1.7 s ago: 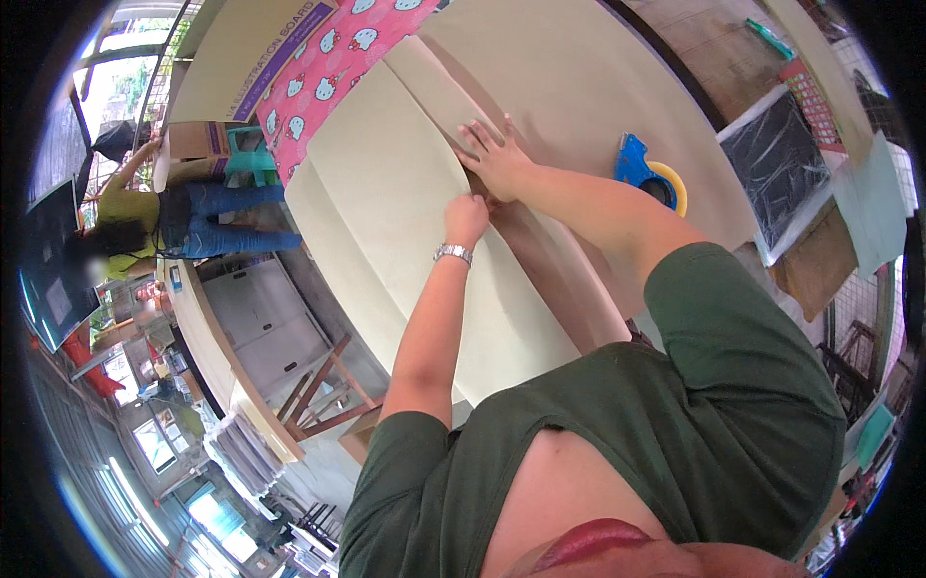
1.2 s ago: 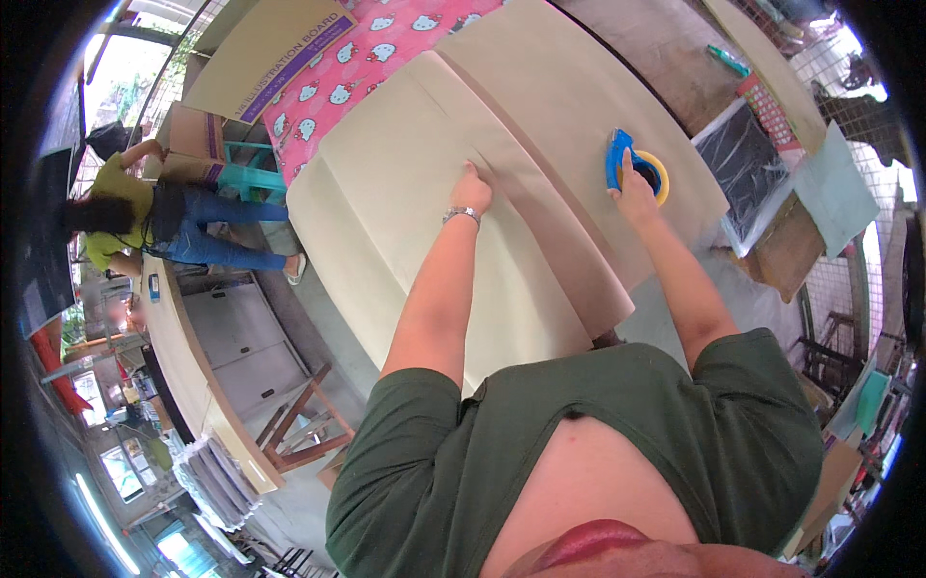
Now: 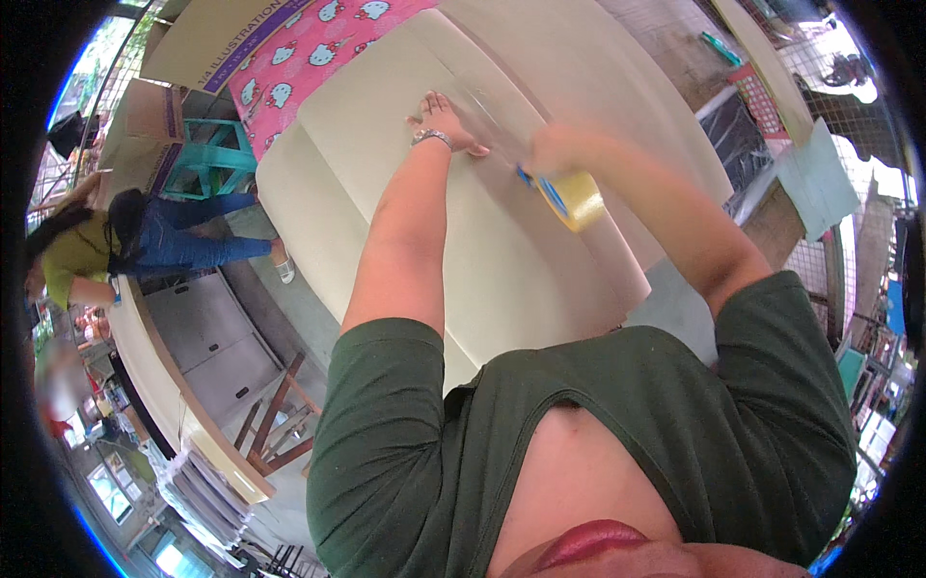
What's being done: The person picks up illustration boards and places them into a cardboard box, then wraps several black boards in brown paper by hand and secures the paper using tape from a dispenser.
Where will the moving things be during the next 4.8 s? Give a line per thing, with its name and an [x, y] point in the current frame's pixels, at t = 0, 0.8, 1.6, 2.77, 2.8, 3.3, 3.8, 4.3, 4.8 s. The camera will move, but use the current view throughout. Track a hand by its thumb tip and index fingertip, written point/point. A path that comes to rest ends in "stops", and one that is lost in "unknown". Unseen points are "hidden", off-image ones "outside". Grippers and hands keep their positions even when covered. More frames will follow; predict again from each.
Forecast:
blue tape dispenser with tape roll: [561, 194] [575, 192] [517, 146] [653, 176] stops
brown paper-wrapped board package: hidden [474, 181] [474, 181] [462, 204] [460, 203] [458, 201] [464, 197] [458, 207] [466, 206]
right hand: [529, 170]/[545, 163] [591, 220]/[576, 169] [528, 184]/[523, 141] [565, 203]/[576, 174] [570, 204]/[574, 178] [542, 278]/[567, 236] [599, 268]/[590, 251] [605, 254]/[589, 238] [590, 228]/[583, 236]

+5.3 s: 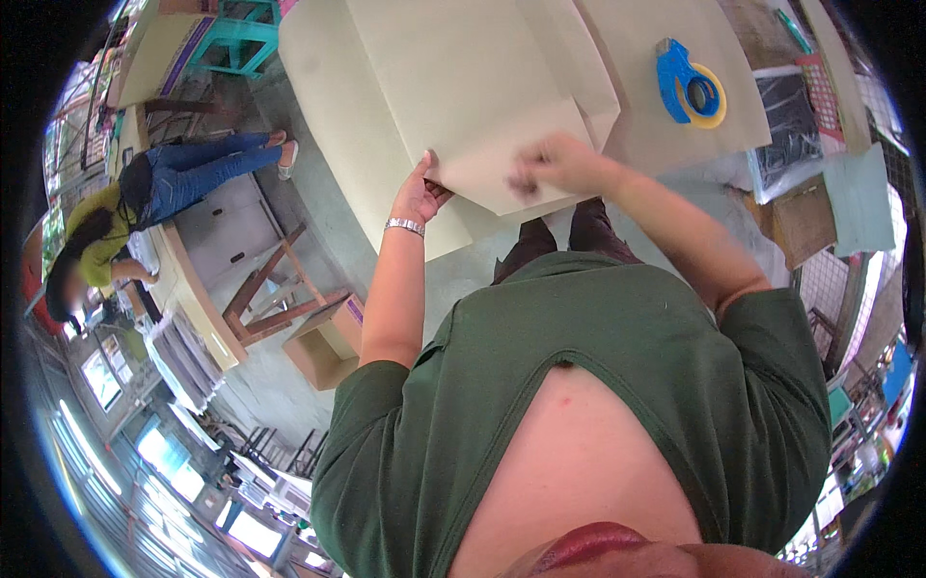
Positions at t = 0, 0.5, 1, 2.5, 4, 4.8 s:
brown paper-wrapped board package: [485, 72] [490, 79] [479, 80] [474, 44] [472, 37] [471, 31]
left hand: [432, 154]/[443, 163] [470, 172]/[480, 168] [441, 170]/[428, 141] [491, 140]/[502, 124] [449, 144]/[406, 152] [452, 145]/[415, 157]

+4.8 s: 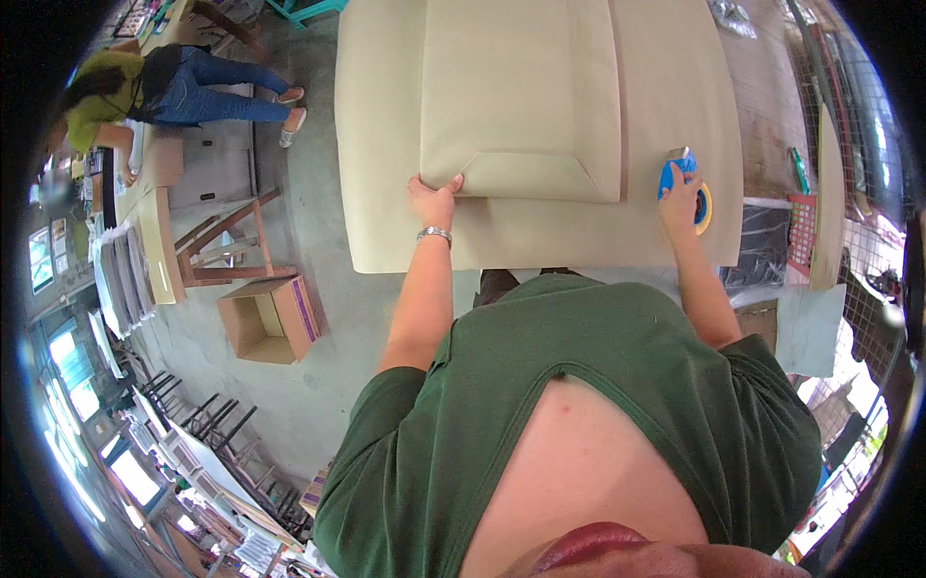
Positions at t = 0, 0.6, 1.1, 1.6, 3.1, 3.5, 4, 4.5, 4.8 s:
blue tape dispenser with tape roll: [684, 191] [460, 160] [615, 165] [706, 153] [706, 198] stops
brown paper-wrapped board package: [521, 87] [522, 83] [518, 81] [514, 78] [482, 132] [500, 136] [520, 115] [525, 95] [532, 100]
left hand: [458, 179]/[420, 177] [464, 178]/[427, 173] [463, 177]/[424, 173] [486, 177]/[473, 146] [375, 93]/[360, 88] [382, 116]/[362, 123] [439, 170]/[425, 162] [463, 201]/[470, 193] [488, 238]/[486, 214]
right hand: [663, 184]/[672, 164] [466, 171]/[453, 151] [612, 174]/[604, 157] [660, 153]/[664, 139] [586, 162]/[589, 160] [586, 134]/[581, 140] [626, 203]/[633, 162] [541, 195]/[567, 170] [557, 247]/[555, 230]

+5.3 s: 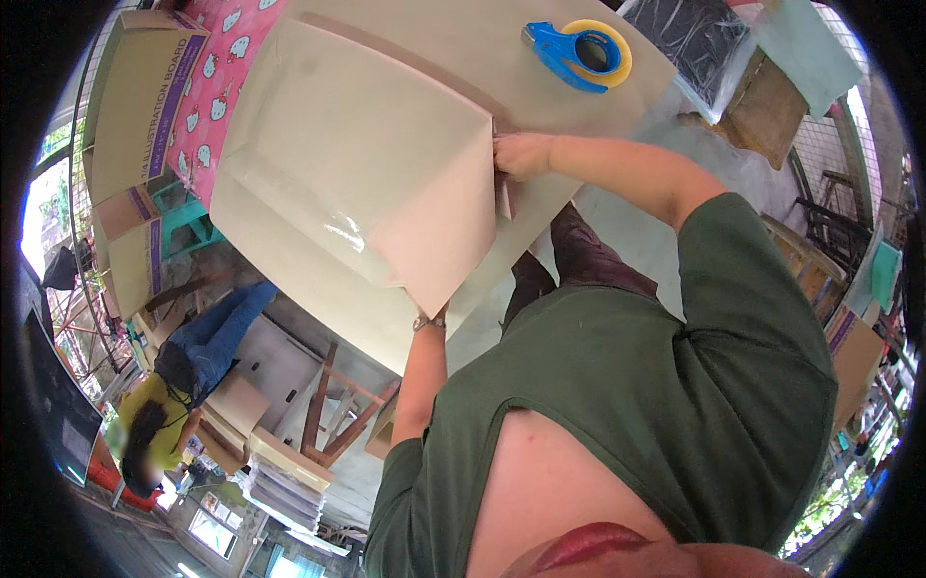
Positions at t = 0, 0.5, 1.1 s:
left hand: [440, 265]/[423, 247] [517, 284]/[499, 265] [387, 260]/[395, 251]
right hand: [507, 169]/[491, 165] [541, 232]/[519, 217] [470, 120]/[479, 128]

